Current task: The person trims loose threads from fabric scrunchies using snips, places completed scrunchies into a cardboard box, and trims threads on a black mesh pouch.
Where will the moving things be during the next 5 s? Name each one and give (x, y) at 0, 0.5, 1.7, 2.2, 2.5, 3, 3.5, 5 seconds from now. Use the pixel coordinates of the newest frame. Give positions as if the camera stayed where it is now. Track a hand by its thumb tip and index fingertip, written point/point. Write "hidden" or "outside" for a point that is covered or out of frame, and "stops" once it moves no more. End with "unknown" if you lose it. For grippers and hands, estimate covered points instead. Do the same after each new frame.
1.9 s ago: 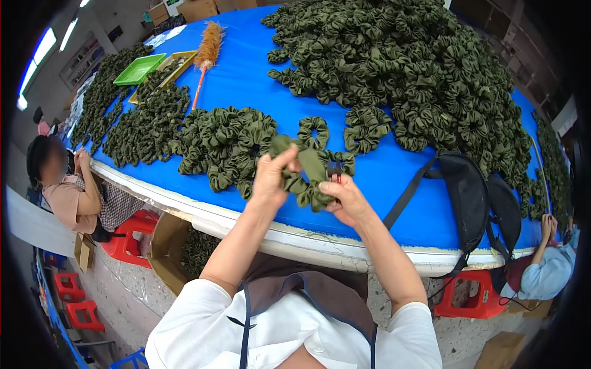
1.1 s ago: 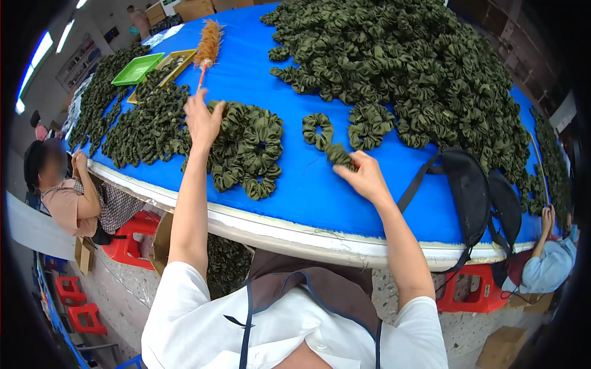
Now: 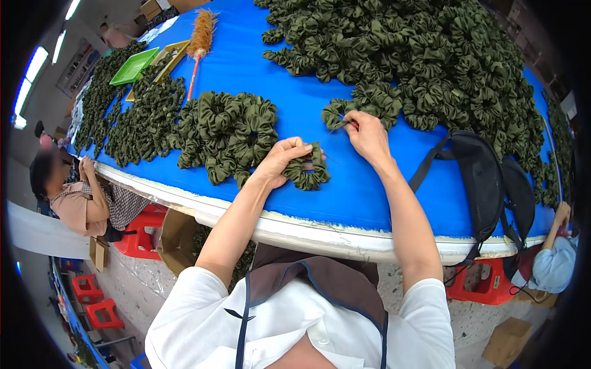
red-handled thread snips: (354, 125) (333, 152) (344, 151) (351, 141) (351, 141) (336, 154) (358, 142) (368, 136)
olive green scrunchie: (307, 167) (312, 171) (310, 165) (321, 170) (320, 171) (317, 174) (328, 167) (331, 181)
left hand: (309, 150)/(307, 148) (313, 161)/(315, 127) (311, 152)/(310, 124) (329, 156)/(330, 152) (324, 144)/(326, 147) (324, 143)/(325, 148) (325, 149)/(323, 150) (321, 177)/(324, 160)
right hand: (347, 129)/(342, 122) (338, 154)/(333, 151) (330, 156)/(331, 157) (340, 151)/(340, 152) (346, 145)/(344, 140) (335, 160)/(330, 155) (354, 145)/(350, 141) (353, 138)/(350, 140)

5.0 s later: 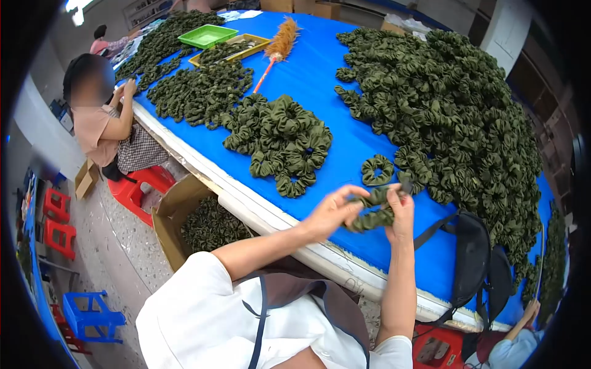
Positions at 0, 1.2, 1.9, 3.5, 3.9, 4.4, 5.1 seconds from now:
red-handled thread snips: (405, 187) (403, 174) hidden (371, 184) (376, 184) (377, 188) (379, 190)
olive green scrunchie: (372, 209) (309, 136) stops
olive green scrunchie: (377, 171) (349, 185) (348, 193) (343, 196) (344, 195) (345, 190) (345, 190)
left hand: (361, 205)/(367, 193) (359, 176)/(362, 171) (358, 178)/(362, 174) (355, 172)/(356, 177) (354, 173)/(356, 176) (354, 181)/(355, 175) (351, 183)/(355, 177)
right hand: (395, 185)/(391, 186) (398, 174)/(392, 174) (384, 174)/(383, 164) (368, 187)/(371, 179) (371, 184)/(373, 177) (368, 190)/(369, 184) (371, 190)/(370, 185)

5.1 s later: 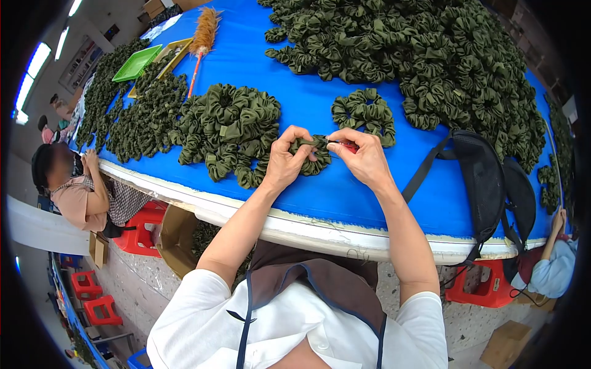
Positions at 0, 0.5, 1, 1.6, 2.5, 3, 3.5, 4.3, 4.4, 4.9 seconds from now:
red-handled thread snips: (344, 144) (337, 139) (346, 133) (355, 123) (327, 145) (334, 151) (331, 149) (352, 131) (344, 135) (342, 149)
olive green scrunchie: (312, 155) (312, 153) (321, 153) (322, 166) (320, 170) (315, 166) (313, 165) (315, 147) (318, 147) (325, 158)
left hand: (310, 148)/(310, 141) (310, 145)/(308, 140) (319, 143)/(317, 132) (326, 143)/(325, 142) (316, 132)/(315, 137) (305, 134)/(304, 132) (302, 133)/(301, 124) (318, 156)/(317, 154) (318, 157)/(318, 155) (325, 150)/(327, 145)
right hand: (334, 147)/(332, 141) (332, 145)/(331, 139) (330, 140)/(329, 135) (347, 128)/(346, 131) (330, 148)/(326, 143) (337, 148)/(330, 153) (329, 148)/(324, 144) (340, 142)/(339, 144) (332, 146)/(333, 147) (332, 153)/(331, 151)

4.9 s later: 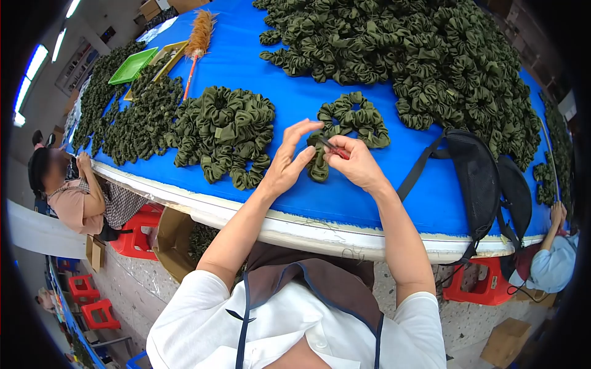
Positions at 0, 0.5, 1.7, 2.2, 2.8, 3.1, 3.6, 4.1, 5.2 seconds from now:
red-handled thread snips: (335, 149) (330, 149) (360, 125) (328, 141) (327, 144) (328, 145) (331, 146) (324, 155) (392, 108)
olive green scrunchie: (319, 159) (315, 165) (316, 167) (318, 168) (313, 167) (314, 168) (312, 146) (304, 160) (236, 104)
olive green scrunchie: (333, 117) (333, 117) (333, 117) (333, 117) (333, 117) (333, 117) (333, 117) (333, 117) (365, 105)
left hand: (319, 150)/(320, 146) (311, 149)/(311, 145) (312, 146)/(313, 149) (321, 151)/(323, 153) (313, 150)/(317, 150) (315, 152)/(319, 151) (297, 130)/(302, 129) (270, 128)/(271, 139) (384, 225)/(388, 190)
right hand: (326, 154)/(324, 152) (327, 151)/(325, 140) (350, 134)/(348, 133) (329, 146)/(329, 140) (330, 150)/(327, 146) (328, 147)/(326, 143) (315, 152)/(315, 151) (322, 156)/(314, 175) (385, 103)/(379, 112)

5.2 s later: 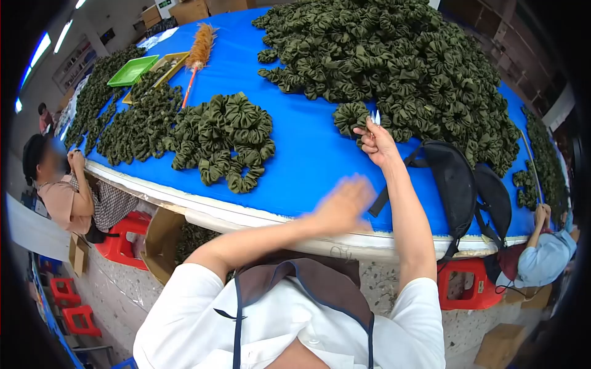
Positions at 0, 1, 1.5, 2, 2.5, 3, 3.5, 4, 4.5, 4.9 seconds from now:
red-handled thread snips: (375, 122) (371, 130) (365, 135) (344, 150) (345, 150) (348, 146) (344, 151) (341, 151) (343, 143) (346, 142)
olive green scrunchie: (351, 119) (317, 144) (321, 156) (318, 154) (319, 153) (320, 152) (315, 144) stops
left hand: (368, 225)/(371, 193) (314, 132)/(317, 127) (323, 143)/(325, 144) (320, 140)/(321, 142) unknown
right hand: (369, 117)/(363, 125) (357, 130)/(353, 134) (347, 139)/(345, 139) (335, 149)/(335, 141) (337, 147)/(336, 141) (339, 147)/(339, 140) (335, 152)/(334, 145) (335, 151)/(335, 146) (342, 147)/(342, 146) (346, 145)/(345, 144)

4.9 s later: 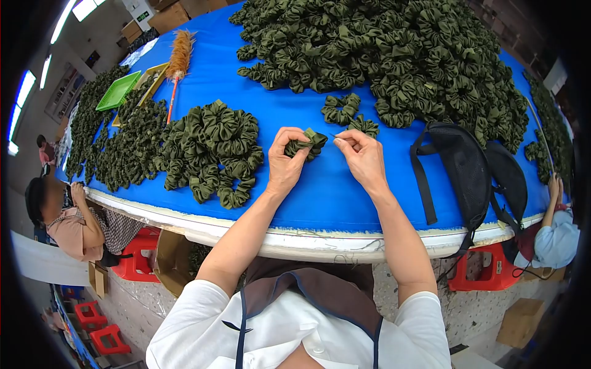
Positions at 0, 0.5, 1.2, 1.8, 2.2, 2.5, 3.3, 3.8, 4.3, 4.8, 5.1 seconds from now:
red-handled thread snips: (339, 138) (340, 143) (336, 138) (338, 150) (340, 140) (344, 135) (354, 124) (328, 139) (273, 157) (288, 149) (286, 143)
olive green scrunchie: (307, 144) (306, 148) (307, 148) (311, 152) (319, 161) (327, 157) (322, 157) (290, 170) (129, 138) (132, 117) (150, 110)
left hand: (308, 148)/(306, 142) (304, 142)/(297, 135) (308, 144)/(301, 136) (312, 144)/(308, 135) (318, 147)/(319, 135) (317, 156)/(321, 138) (300, 154)/(312, 139) (275, 186)/(267, 150) (123, 141)/(114, 128) (128, 115)/(125, 113) (144, 109)/(149, 98)
right hand: (339, 142)/(338, 141) (331, 145)/(332, 139) (335, 143)/(334, 137) (328, 147)/(327, 142) (329, 142)/(329, 143) (333, 145)/(326, 145) (332, 136)/(333, 126) (313, 148)/(318, 141) (262, 162)/(263, 155) (276, 154)/(276, 150) (277, 145)/(274, 144)

